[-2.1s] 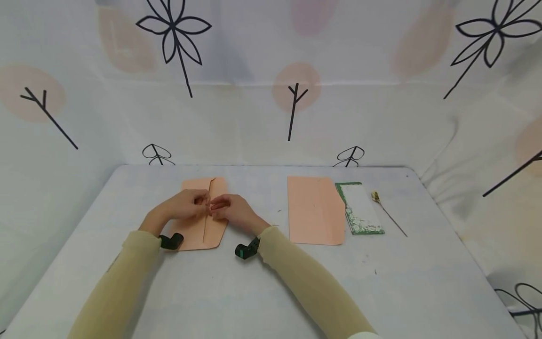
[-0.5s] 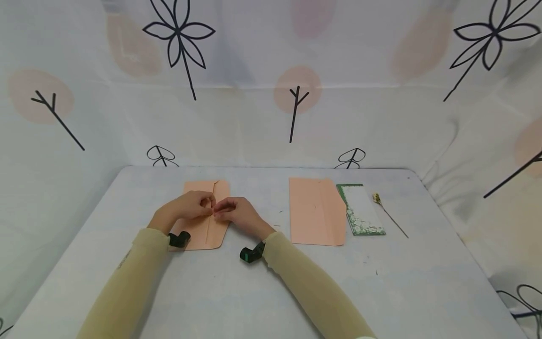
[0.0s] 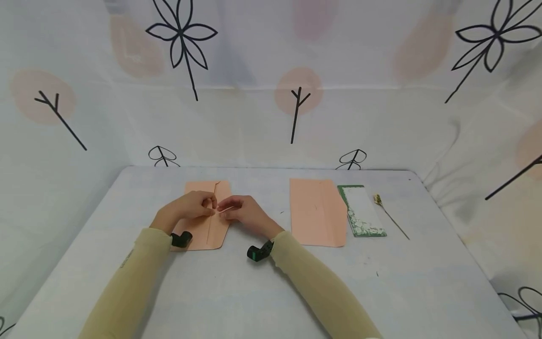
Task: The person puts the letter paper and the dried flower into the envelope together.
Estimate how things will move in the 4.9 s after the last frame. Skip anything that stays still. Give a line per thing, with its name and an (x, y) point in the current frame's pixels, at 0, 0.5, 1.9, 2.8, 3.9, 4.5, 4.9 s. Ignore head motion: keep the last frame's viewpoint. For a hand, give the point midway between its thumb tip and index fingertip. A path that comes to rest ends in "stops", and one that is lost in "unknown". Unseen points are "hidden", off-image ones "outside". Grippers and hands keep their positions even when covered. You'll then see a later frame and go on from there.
peach paper envelope: (318, 213) (318, 213) (318, 213) (318, 213) (317, 213) (307, 214) (307, 214)
right hand: (227, 212) (240, 208) (298, 202) (347, 207) (340, 229) (331, 232) (331, 233)

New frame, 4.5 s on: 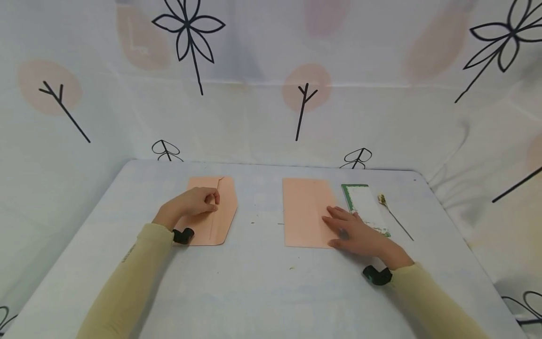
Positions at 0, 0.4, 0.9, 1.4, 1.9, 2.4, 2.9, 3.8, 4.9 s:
left hand: (223, 207) (227, 206) (254, 207) (285, 213) (305, 214) (311, 216) (319, 214) (322, 213) (325, 209)

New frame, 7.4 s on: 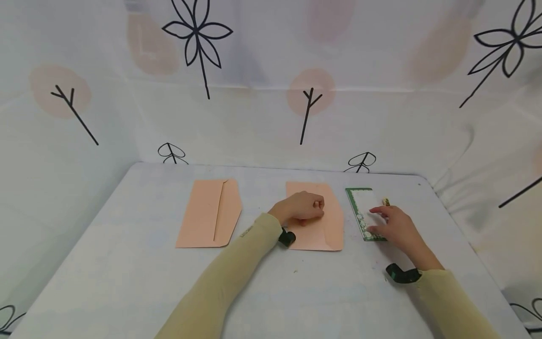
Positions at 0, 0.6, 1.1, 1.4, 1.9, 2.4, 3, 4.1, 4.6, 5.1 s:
green-bordered white letter paper: (368, 214) (369, 214) (369, 214) (369, 214) (369, 212) (368, 212) (367, 208) (349, 211) (341, 215) (338, 217)
right hand: (379, 223) (381, 223) (381, 221) (381, 220) (381, 219) (384, 214) (387, 211) (368, 216) (359, 219) (353, 222)

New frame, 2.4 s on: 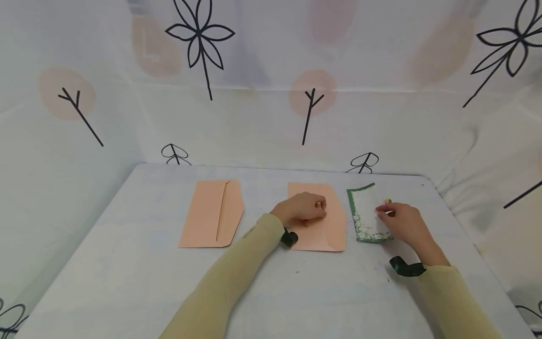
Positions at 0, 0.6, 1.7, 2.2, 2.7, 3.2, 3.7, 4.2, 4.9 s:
green-bordered white letter paper: (370, 213) (369, 209) (351, 211) (343, 216) (340, 218) (339, 218) stops
right hand: (387, 215) (390, 212) (371, 216) (361, 220) (355, 222) (354, 221) (349, 222) (344, 220) (347, 212)

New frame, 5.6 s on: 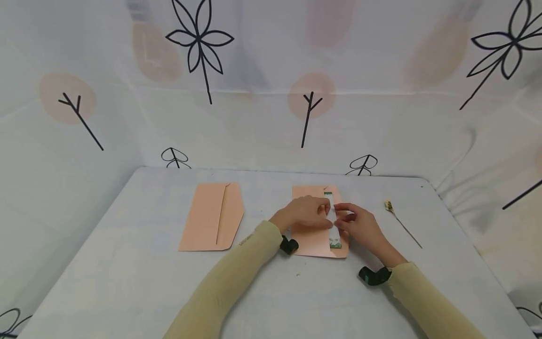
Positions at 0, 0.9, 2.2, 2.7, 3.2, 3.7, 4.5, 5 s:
right hand: (343, 216) (339, 213) (350, 217) (372, 211) (397, 210) (406, 219) (404, 223) (402, 222)

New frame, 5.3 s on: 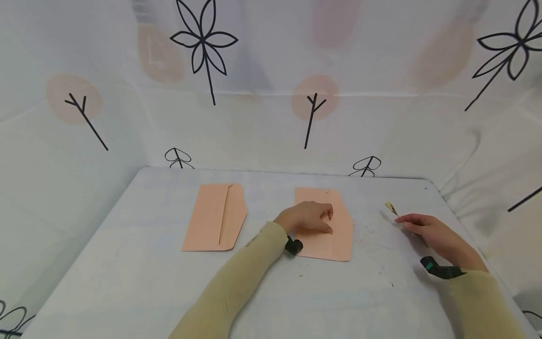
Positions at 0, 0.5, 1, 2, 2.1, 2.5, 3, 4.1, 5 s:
dried yellow flower with stem: (405, 224) (410, 222) (409, 220) (376, 215) (371, 216) (354, 219) (340, 222) (330, 224) (330, 226)
right hand: (408, 224) (413, 222) (412, 220) (380, 212) (376, 213) (362, 216) (349, 219) (340, 218) (337, 219)

